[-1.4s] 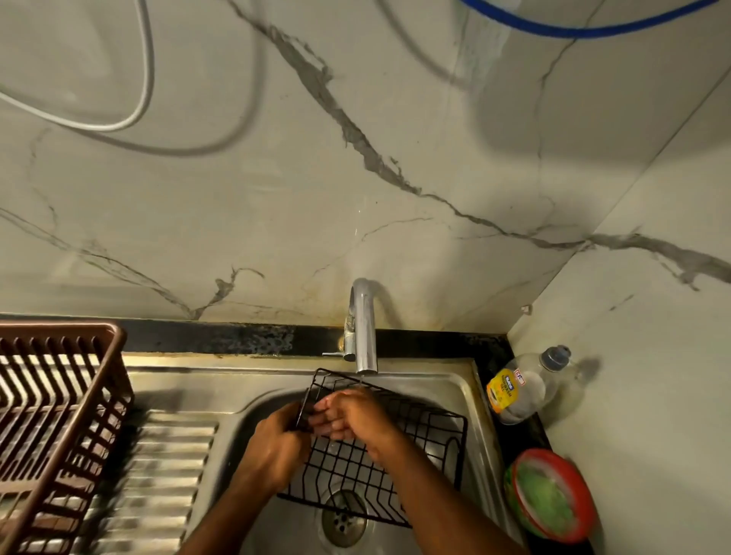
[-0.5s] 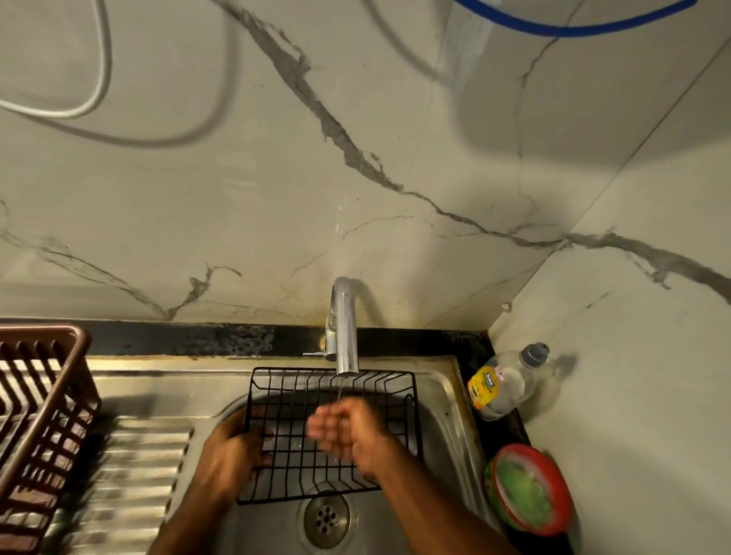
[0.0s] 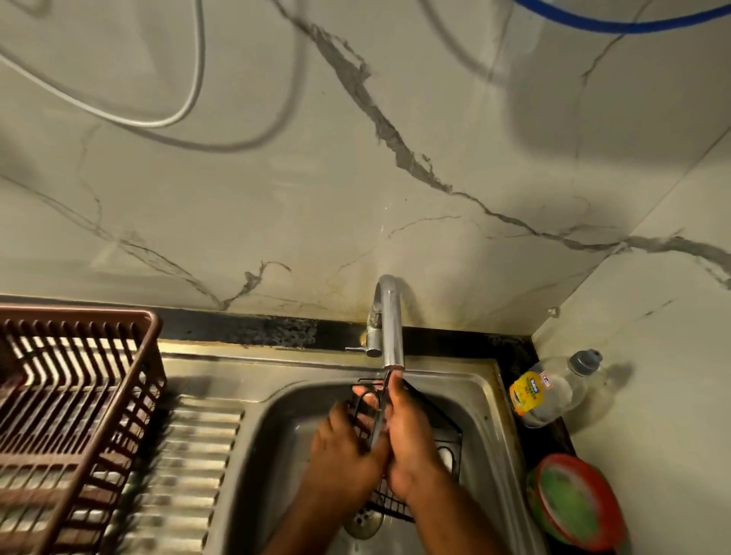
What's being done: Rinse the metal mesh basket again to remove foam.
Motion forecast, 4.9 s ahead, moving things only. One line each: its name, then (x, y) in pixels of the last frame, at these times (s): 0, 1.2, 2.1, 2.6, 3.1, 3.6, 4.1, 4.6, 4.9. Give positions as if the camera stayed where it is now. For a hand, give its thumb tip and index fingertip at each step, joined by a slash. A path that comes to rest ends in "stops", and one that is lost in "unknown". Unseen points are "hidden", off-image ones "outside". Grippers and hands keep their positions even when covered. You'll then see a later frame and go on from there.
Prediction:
black wire mesh basket: (405, 446) (400, 457) (398, 439) (426, 458) (425, 455) (409, 465) (418, 467) (416, 455) (423, 454)
left hand: (389, 428)/(352, 404) (402, 367)/(413, 377) (403, 362)/(421, 358) (408, 363)/(420, 366) (373, 358)/(384, 372) (377, 360)/(376, 370) (436, 378)/(428, 385) (408, 358)/(415, 352) (447, 369)/(455, 353)
right hand: (389, 377)/(360, 387) (455, 385)/(425, 417) (464, 373)/(444, 406) (508, 397)/(490, 437) (529, 410)/(512, 434) (519, 434)/(481, 433) (418, 476)/(419, 372) (404, 479)/(431, 400) (405, 470)/(439, 401)

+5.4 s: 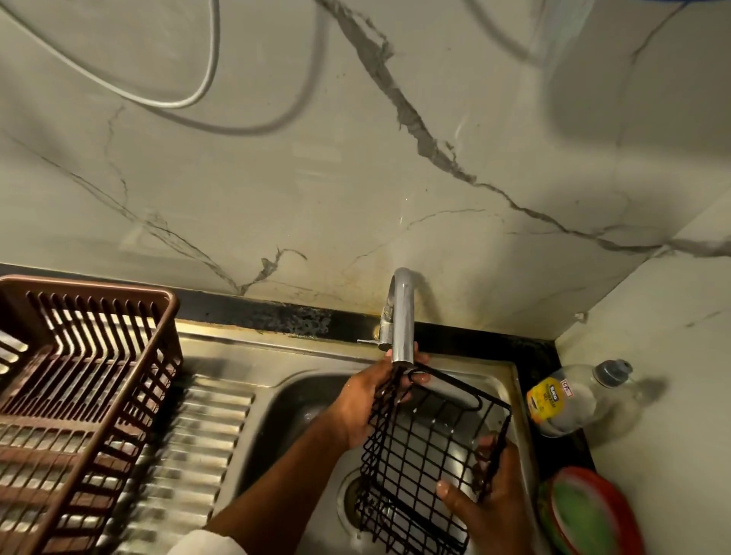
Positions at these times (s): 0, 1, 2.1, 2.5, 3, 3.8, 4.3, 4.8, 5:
black wire mesh basket: (432, 458) (465, 420) (391, 468) (453, 415) (407, 445) (391, 447) (379, 455) (405, 424) (430, 392)
left hand: (394, 360)/(414, 357) (392, 377)/(401, 367) (448, 359)/(449, 314) (387, 441)/(410, 394) (424, 374)/(431, 329) (402, 378)/(414, 356) (450, 341)/(445, 328) (392, 413)/(410, 370) (374, 425)/(394, 378)
right hand: (423, 511)/(470, 436) (515, 438)/(516, 419) (418, 429)/(436, 413) (480, 398)/(480, 398) (461, 393)/(448, 396) (462, 373)/(430, 391) (443, 385)/(407, 397) (474, 369)/(449, 388) (511, 357)/(479, 378)

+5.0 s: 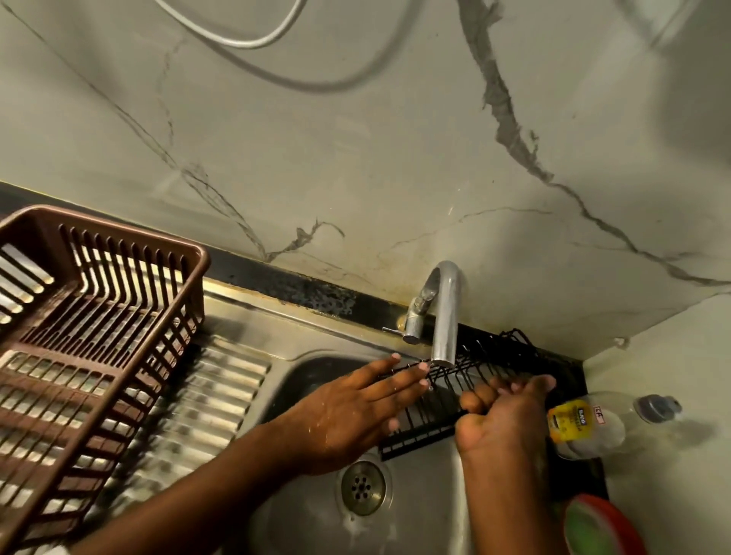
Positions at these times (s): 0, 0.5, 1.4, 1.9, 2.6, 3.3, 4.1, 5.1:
black wire mesh basket: (459, 395) (441, 418) (433, 427) (408, 453) (395, 440) (388, 447) (399, 421) (409, 428)
left hand: (398, 419)/(425, 375) (448, 394)/(469, 358) (356, 371)/(386, 409) (414, 350)/(408, 380) (410, 330)/(413, 359) (395, 351)/(400, 379) (395, 345)/(407, 362) (415, 364)/(403, 396)
right hand: (552, 374)/(517, 391) (527, 381)/(495, 400) (523, 431)/(519, 442) (518, 466)/(496, 444) (436, 375)/(439, 387) (389, 375)/(417, 346) (384, 339)/(424, 326) (432, 364)/(430, 381)

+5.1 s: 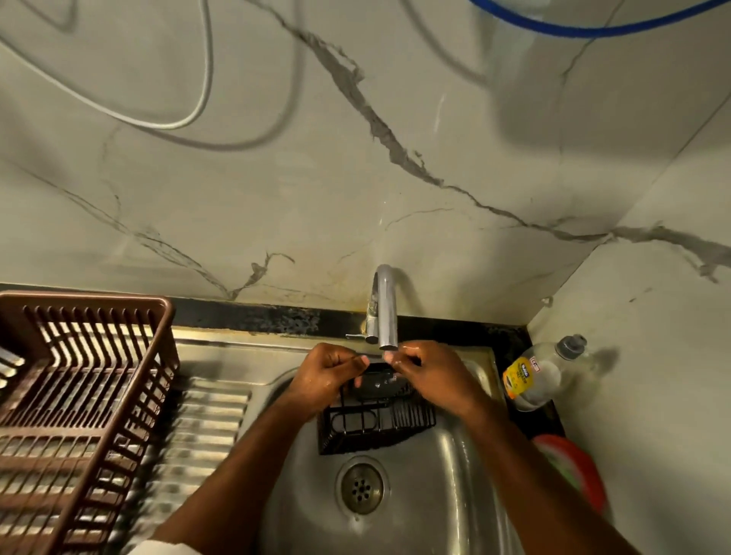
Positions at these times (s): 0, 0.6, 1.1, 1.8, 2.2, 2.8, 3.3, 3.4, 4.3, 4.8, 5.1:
black wire mesh basket: (375, 412) (374, 399) (389, 404) (372, 399) (360, 389) (380, 403) (383, 402) (383, 402) (371, 395) (390, 484) (382, 472)
left hand: (369, 357)/(363, 385) (372, 358)/(372, 372) (359, 332)/(363, 358) (355, 346)/(341, 368) (318, 345)/(316, 369) (348, 348)/(360, 365) (345, 341)/(345, 358) (342, 341)/(339, 359) (311, 376)/(317, 381) (380, 484)/(370, 479) (385, 533)/(385, 506)
right hand: (383, 353)/(387, 369) (374, 358)/(379, 367) (385, 363)/(382, 364) (384, 372)/(387, 378) (408, 356)/(408, 367) (390, 357)/(392, 365) (404, 348)/(409, 359) (417, 348)/(413, 356) (424, 371)/(425, 361) (410, 422)/(431, 409) (420, 444)/(442, 399)

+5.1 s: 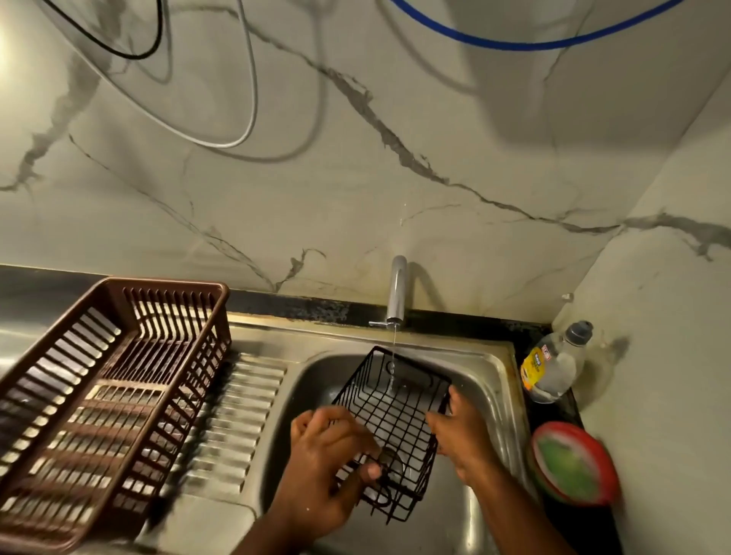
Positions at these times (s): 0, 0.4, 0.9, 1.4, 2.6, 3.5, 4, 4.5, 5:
black wire mesh basket: (388, 429) (388, 407) (389, 394) (378, 396) (379, 411) (396, 395) (411, 401) (412, 394) (412, 391)
left hand: (381, 465)/(384, 448) (348, 444)/(344, 405) (344, 427)/(349, 399) (333, 440)/(346, 407) (329, 389)/(354, 417) (354, 356)/(364, 366) (371, 355)/(377, 366) (372, 352)/(379, 361) (374, 341)/(381, 361)
right hand: (428, 415)/(453, 380) (424, 397)/(454, 350) (428, 393)/(452, 340) (410, 392)/(434, 345) (422, 401)/(407, 389) (435, 390)/(430, 389) (448, 399)/(444, 396) (449, 392)/(444, 395) (450, 381)/(443, 387)

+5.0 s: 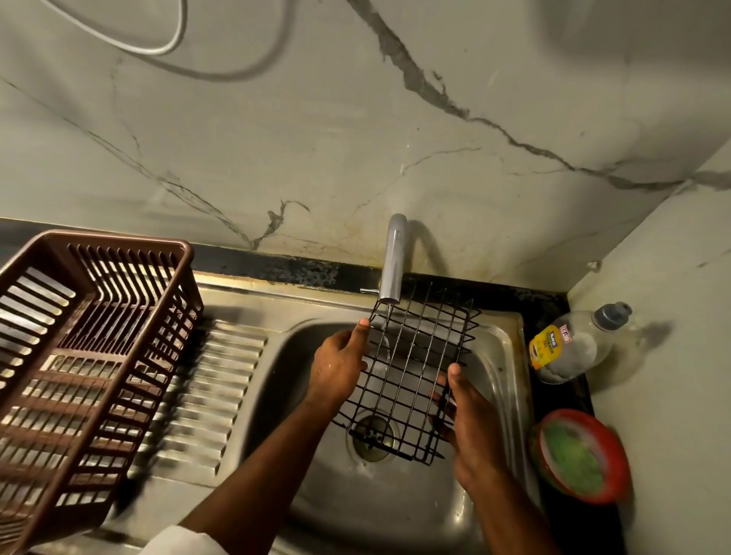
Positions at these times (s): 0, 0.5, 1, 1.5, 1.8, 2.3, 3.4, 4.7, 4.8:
black wire mesh basket: (407, 375) (398, 386) (397, 385) (391, 356) (388, 351) (364, 342) (384, 415) (377, 390) (376, 390)
left hand: (364, 319)/(372, 338) (350, 345)/(362, 355) (363, 349)/(371, 347) (331, 334)/(354, 358) (326, 325)/(338, 354) (300, 327)/(314, 351) (376, 383)/(352, 367) (355, 351)/(353, 365) (357, 351)/(355, 363)
right hand: (451, 368)/(442, 369) (444, 381)/(441, 373) (375, 320)/(425, 275) (332, 385)/(359, 322) (340, 355)/(365, 296) (345, 407)/(360, 341) (416, 408)/(431, 394) (382, 282)/(387, 278) (399, 284)/(403, 279)

